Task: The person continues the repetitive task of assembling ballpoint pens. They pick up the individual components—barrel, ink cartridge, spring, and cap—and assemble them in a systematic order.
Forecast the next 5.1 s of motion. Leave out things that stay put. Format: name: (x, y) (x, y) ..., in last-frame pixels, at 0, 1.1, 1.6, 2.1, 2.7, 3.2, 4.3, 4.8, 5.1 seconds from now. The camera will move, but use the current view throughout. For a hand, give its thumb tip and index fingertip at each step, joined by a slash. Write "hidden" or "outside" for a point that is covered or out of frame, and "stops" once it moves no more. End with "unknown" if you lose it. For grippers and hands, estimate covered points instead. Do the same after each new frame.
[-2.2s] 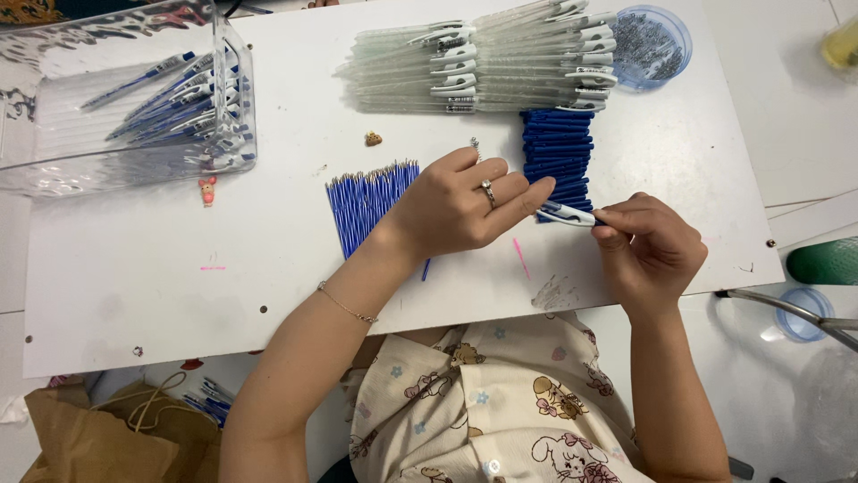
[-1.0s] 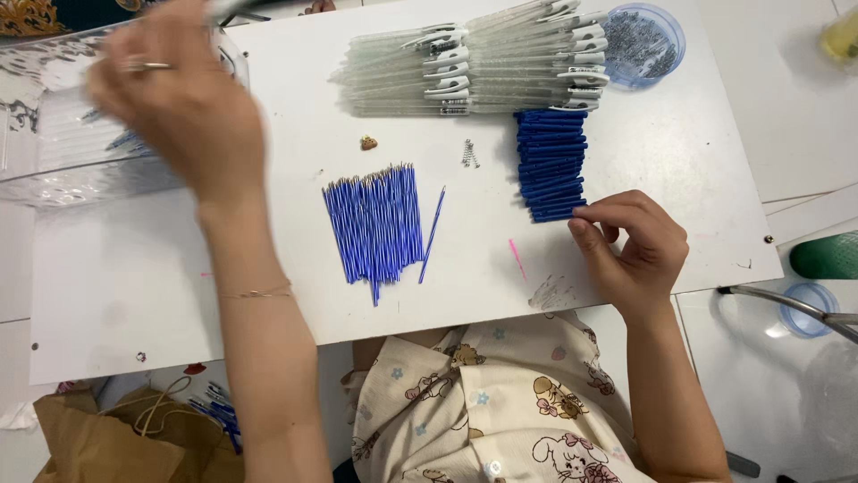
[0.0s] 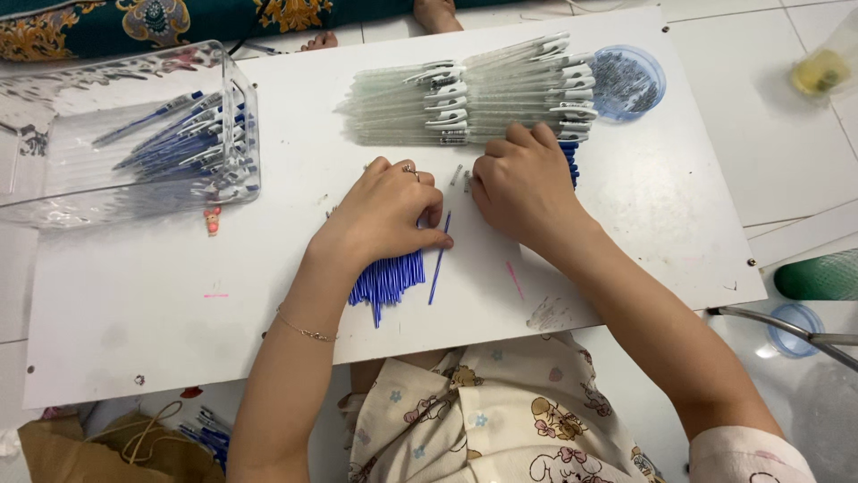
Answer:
thin blue ink cartridge: (440, 258) (440, 258) (440, 258) (440, 258) (440, 258) (454, 260) (544, 140) (590, 115) (493, 233)
small metal spring: (456, 174) (463, 162) (464, 189) (464, 189) (464, 189) (464, 189) (483, 207) (463, 163) (463, 163)
small metal spring: (468, 181) (465, 160) (466, 157) (460, 196) hidden hidden hidden hidden hidden
left hand: (450, 250)/(431, 228) (474, 174)/(469, 169) (473, 158)/(467, 165) (444, 181)/(432, 180) (462, 248)/(437, 190) (461, 250)/(440, 190) (470, 207)/(468, 195) (416, 141)/(419, 135) (417, 147)/(416, 152)
right hand: (478, 178)/(486, 180) (465, 156)/(468, 162) (471, 152)/(470, 158) (469, 187)/(463, 196) (472, 194)/(464, 206) (469, 206)/(463, 216) (529, 130)/(536, 138) (540, 127)/(543, 130) (527, 250)/(527, 251)

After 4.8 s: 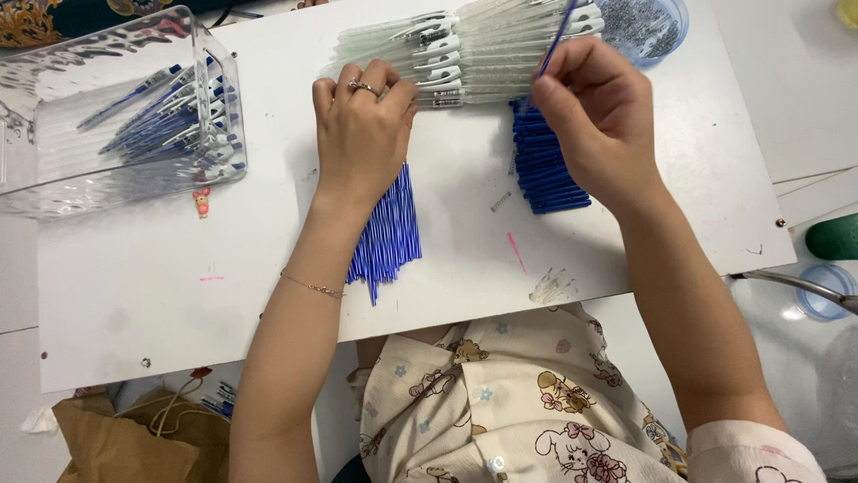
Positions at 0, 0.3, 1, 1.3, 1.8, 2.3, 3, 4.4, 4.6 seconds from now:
thin blue ink cartridge: (555, 43) (477, 207) (475, 219) (467, 199) (448, 176) (446, 175) (516, 82) hidden hidden
clear pen barrel with white clip: hidden hidden hidden hidden (407, 107) (409, 119) (410, 102) (429, 134) (430, 136)
left hand: (407, 106)/(410, 99) (410, 112)/(409, 118) (410, 119)/(420, 92) (412, 117)/(423, 95) (418, 111)/(417, 109) (422, 121)/(419, 121) (413, 111)/(430, 93) (453, 138)/(456, 128) (453, 144)/(457, 130)
right hand: (538, 80)/(541, 83) (529, 219)/(529, 220) (517, 227)/(522, 228) (509, 213)/(507, 207) (484, 182)/(476, 180) (482, 180)/(482, 181) (513, 104)/(516, 102) (563, 224)/(570, 217) (565, 226)/(568, 222)

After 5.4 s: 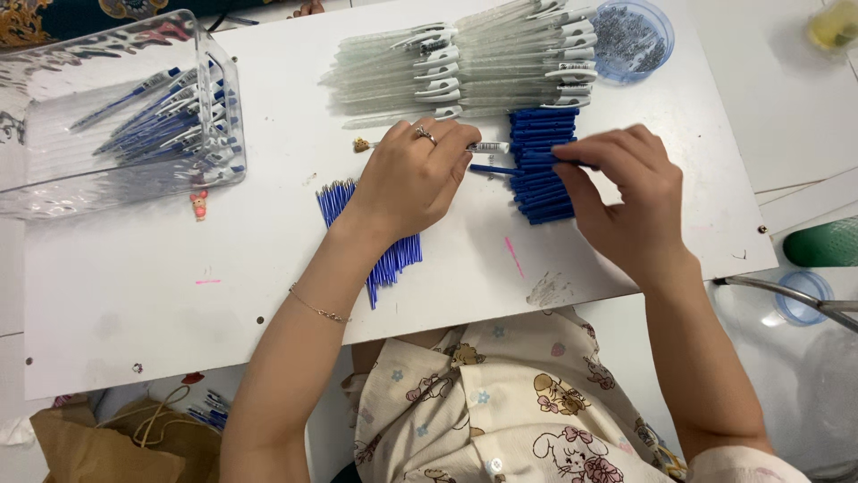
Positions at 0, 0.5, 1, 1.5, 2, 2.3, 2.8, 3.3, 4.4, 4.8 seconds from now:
small metal spring: (456, 135) (456, 135) (456, 135) (456, 135) (456, 135) (456, 135) (456, 135) (456, 135) (460, 134) (448, 152)
clear pen barrel with white clip: (442, 146) (443, 143) (445, 150) (448, 156) (451, 160) (453, 163) (361, 110) (174, 68) hidden hidden
dark blue pen cap: (550, 157) (540, 152) (525, 161) (512, 169) (515, 178) (521, 181) (353, 103) (221, 42) hidden hidden
dark blue pen cap: (496, 170) (496, 170) (496, 170) (496, 170) (496, 170) (496, 170) (496, 170) (490, 168) (500, 147) hidden
left hand: (471, 149)/(475, 138) (471, 144)/(477, 136) (474, 132)/(459, 156) (479, 143)/(458, 174) (489, 158)/(470, 180) (491, 164)/(474, 183) (420, 101)/(381, 97) (176, 85)/(182, 55) (440, 139)/(447, 137) (443, 150)/(427, 148)
right hand: (562, 157)/(553, 151) (546, 143)/(536, 142) (544, 151)/(538, 152) (543, 160)/(526, 164) (513, 183)/(517, 159) (529, 180)/(531, 172) (523, 175)/(524, 167) (494, 184)/(498, 186) (505, 146)/(519, 154) (498, 154)/(509, 163)

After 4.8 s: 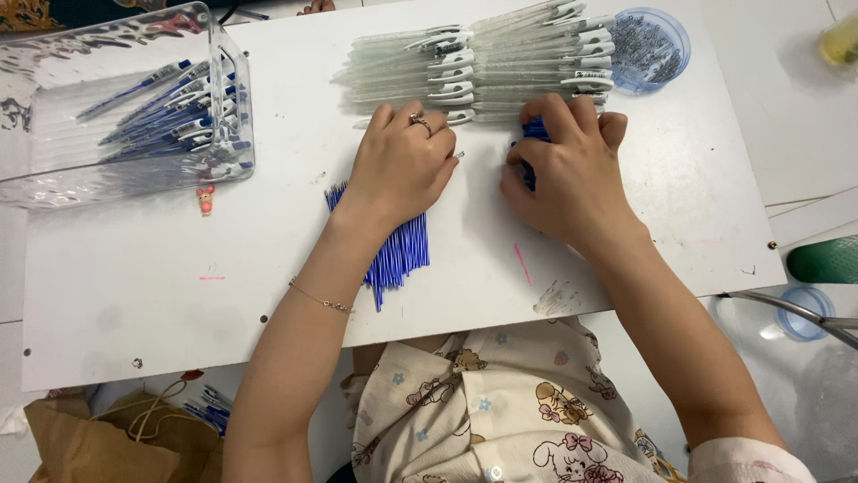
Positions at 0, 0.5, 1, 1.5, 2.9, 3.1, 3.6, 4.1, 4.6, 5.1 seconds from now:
thin blue ink cartridge: hidden hidden hidden (426, 208) (434, 251) (438, 260) (469, 159) (571, 37) (461, 96) (440, 119)
clear pen barrel with white clip: (414, 119) (414, 119) (414, 119) (414, 119) (414, 119) (414, 119) (402, 130) (433, 122) (442, 117) (435, 126)
dark blue pen cap: hidden hidden hidden hidden (524, 160) (524, 160) (524, 160) (524, 160) (524, 160) (501, 167)
left hand: (453, 153)/(437, 152) (430, 144)/(441, 142) (425, 195)/(409, 182) (428, 219)/(406, 181) (431, 211)/(405, 183) (403, 135)/(409, 122) (415, 140)/(406, 114) (435, 122)/(429, 121) stops
right hand: (509, 161)/(520, 169) (509, 176)/(519, 174) (448, 162)/(449, 167) (433, 148)/(434, 165) (460, 221)/(448, 222) (454, 238)/(445, 237) (472, 160)/(468, 153) (546, 57)/(546, 58) (509, 93)/(502, 53) (509, 168)/(542, 151)

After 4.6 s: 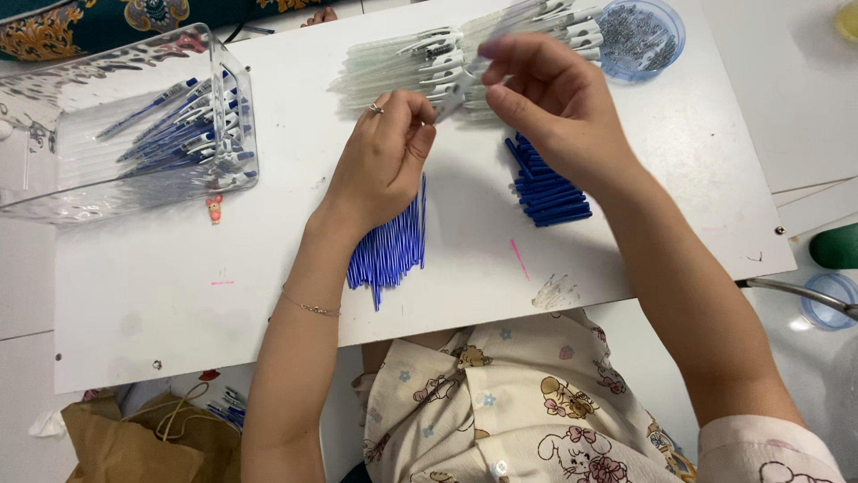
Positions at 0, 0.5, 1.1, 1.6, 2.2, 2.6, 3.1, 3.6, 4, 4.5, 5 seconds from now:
thin blue ink cartridge: (449, 97) (431, 120) (422, 121) (410, 102) (418, 112) (418, 113) (427, 116) (425, 122) hidden hidden hidden
clear pen barrel with white clip: (429, 118) (423, 127) (417, 127) (403, 106) (411, 113) (409, 115) (413, 118) (417, 123) (283, 49) (156, 107) hidden
dark blue pen cap: (519, 158) (496, 165) (472, 172) (506, 90) (523, 83) (519, 89) (509, 96) (478, 105) (340, 31) hidden hidden
left hand: (429, 125)/(429, 126) (427, 128)/(425, 125) (427, 124)/(420, 120) (407, 104)/(417, 95) (407, 109)/(424, 104) (406, 108)/(421, 105) (406, 111)/(424, 109) (432, 119)/(431, 111) (264, 70)/(283, 36) (150, 113)/(159, 114) (341, 102)/(361, 91)
right hand: (492, 91)/(483, 52) (504, 165)/(536, 146) (465, 177)/(486, 165) (506, 87)/(502, 62) (539, 76)/(543, 65) (535, 82)/(539, 73) (523, 92)/(508, 88) (498, 103)/(470, 86) (477, 125)/(471, 62) (537, 153)/(532, 156) (534, 213)/(528, 212)

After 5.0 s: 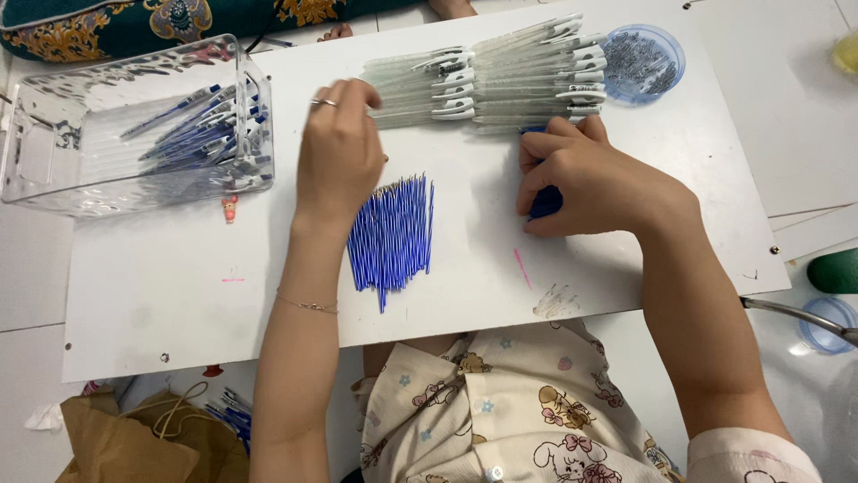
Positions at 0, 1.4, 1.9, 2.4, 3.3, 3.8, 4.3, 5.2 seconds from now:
thin blue ink cartridge: (430, 227) (462, 221) (463, 171) (476, 152) (470, 156) (509, 124) (511, 120) (510, 114)
small metal spring: hidden (423, 124) (419, 115) (432, 126) (457, 149) hidden hidden hidden
left hand: (356, 112)/(375, 103) (421, 122)/(413, 124) (414, 118)/(411, 112) (420, 126)/(425, 124) (452, 143)/(459, 140) (415, 126)/(414, 108) (401, 119)/(414, 113) (403, 123)/(422, 120)
right hand: (536, 225)/(530, 224) (453, 215)/(470, 209) (472, 179)/(466, 159) (490, 156)/(489, 156) (479, 149)/(468, 133) (518, 117)/(499, 112) (532, 115)/(506, 114) (542, 100)/(518, 108)

